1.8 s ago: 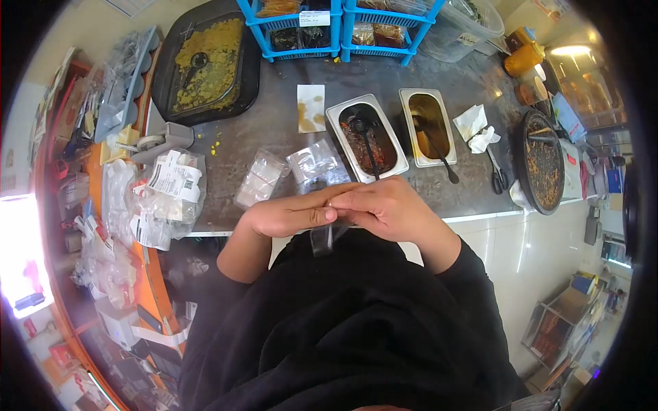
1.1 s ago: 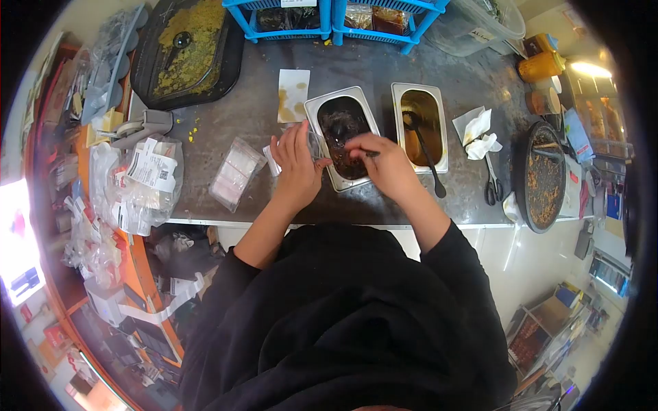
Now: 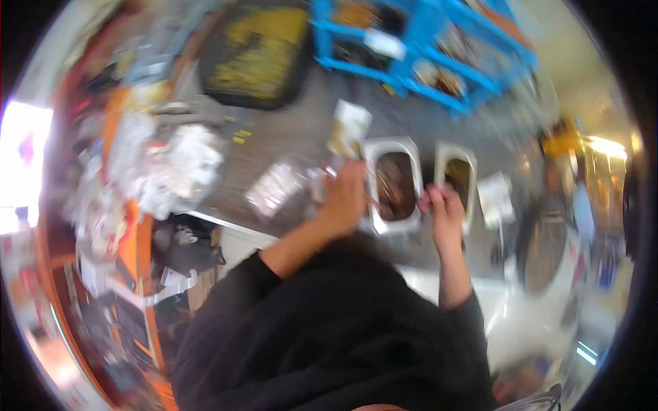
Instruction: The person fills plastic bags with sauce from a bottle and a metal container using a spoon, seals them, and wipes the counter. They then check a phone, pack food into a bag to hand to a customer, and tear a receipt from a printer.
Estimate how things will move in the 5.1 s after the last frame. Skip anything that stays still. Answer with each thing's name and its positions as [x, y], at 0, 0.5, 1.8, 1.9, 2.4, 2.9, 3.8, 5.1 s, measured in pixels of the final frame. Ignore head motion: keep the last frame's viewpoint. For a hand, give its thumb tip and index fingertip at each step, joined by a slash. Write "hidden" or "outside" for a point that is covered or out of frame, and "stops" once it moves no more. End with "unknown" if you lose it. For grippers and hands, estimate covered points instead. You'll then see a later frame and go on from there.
small clear plastic sauce bag: [332, 192] [302, 201] [210, 282] [197, 288] [119, 267] [126, 242] [133, 240] [119, 275]
black sauce spoon: [413, 200] [415, 184] hidden hidden [120, 300] hidden hidden hidden
left hand: [375, 201]/[364, 166] [362, 204]/[340, 167] [218, 287]/[193, 265] [203, 293]/[182, 274] [115, 267]/[110, 255] [126, 241]/[124, 230] [134, 240]/[130, 230] [113, 276]/[115, 263]
right hand: [434, 191]/[430, 191] [421, 174]/[420, 172] [298, 269]/[300, 265] [273, 283]/[276, 277] [133, 405]/[137, 394] [69, 296]/[75, 301] [170, 218]/[175, 211] [25, 305]/[44, 304]

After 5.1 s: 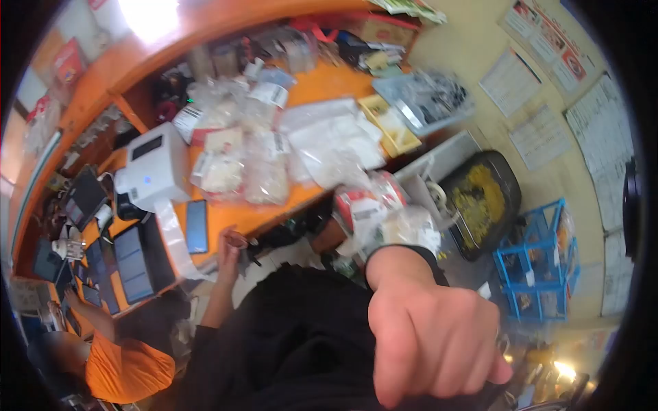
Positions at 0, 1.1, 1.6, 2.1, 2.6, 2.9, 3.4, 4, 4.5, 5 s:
small clear plastic sauce bag: [237, 250] hidden hidden [234, 221] [274, 235] [308, 228] [273, 246] [198, 263] [156, 264] [154, 265]
bagged red food box with receipt: [368, 206] [368, 206] [368, 206] [368, 206] [368, 206] [368, 206] [353, 212] [354, 104] [261, 39] outside
left hand: [235, 248]/[235, 226] [239, 199]/[237, 193] [235, 191]/[234, 187] [235, 206]/[232, 199] [269, 229]/[271, 219] [316, 214]/[311, 204] [267, 227]/[263, 211] [181, 255]/[188, 229] [142, 269]/[150, 239] [133, 263]/[136, 240]
right hand: [519, 370]/[454, 364] [295, 179]/[294, 186] [294, 180]/[295, 185] [286, 192]/[290, 192] [279, 237]/[281, 225] [360, 228]/[358, 224] [363, 187]/[369, 184] [384, 64]/[383, 76] outside outside

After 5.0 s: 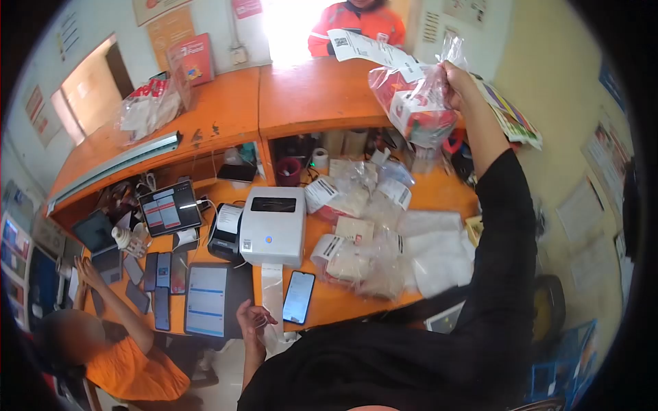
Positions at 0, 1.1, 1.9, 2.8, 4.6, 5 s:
small clear plastic sauce bag: [269, 334] [265, 324] [214, 359] [207, 373] hidden [240, 347]
bagged red food box with receipt: [416, 101] [349, 63] stops
white printed receipt: [228, 219] [228, 219] [228, 219] [190, 237] hidden hidden
left hand: [250, 329]/[248, 299] [254, 324]/[250, 302] [201, 359]/[206, 339] [192, 373]/[192, 354] unknown
right hand: [440, 61]/[435, 70] [430, 185]/[433, 208] [216, 252]/[239, 233] [188, 241]/[191, 220] unknown

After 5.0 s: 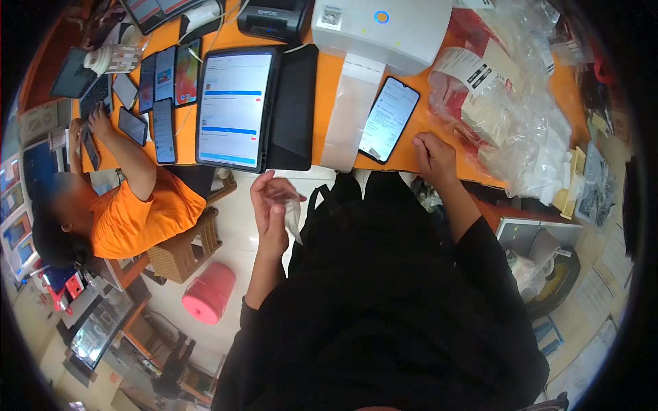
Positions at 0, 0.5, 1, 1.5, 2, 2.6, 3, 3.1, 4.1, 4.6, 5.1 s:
small clear plastic sauce bag: [291, 214] [340, 177] [278, 204] hidden hidden hidden hidden hidden hidden hidden hidden
white printed receipt: hidden hidden hidden outside outside outside outside outside [207, 28] [144, 254] [152, 332]
left hand: [282, 205]/[271, 170] [349, 185]/[337, 143] [287, 210]/[278, 200] [281, 248]/[271, 243] [299, 236]/[289, 233] [304, 235]/[294, 231] [306, 242]/[298, 239] [306, 242]/[297, 240] [326, 253]/[318, 253] [309, 246]/[300, 245] [289, 246]/[279, 244]
right hand: [414, 140]/[415, 139] [421, 141]/[424, 145] [412, 148]/[415, 149] [354, 126]/[363, 79] [368, 118]/[366, 72] [359, 115]/[358, 71] [343, 123]/[354, 75] [348, 123]/[360, 76] [228, 25]/[240, 31] [170, 216]/[157, 188] [201, 305]/[114, 256]

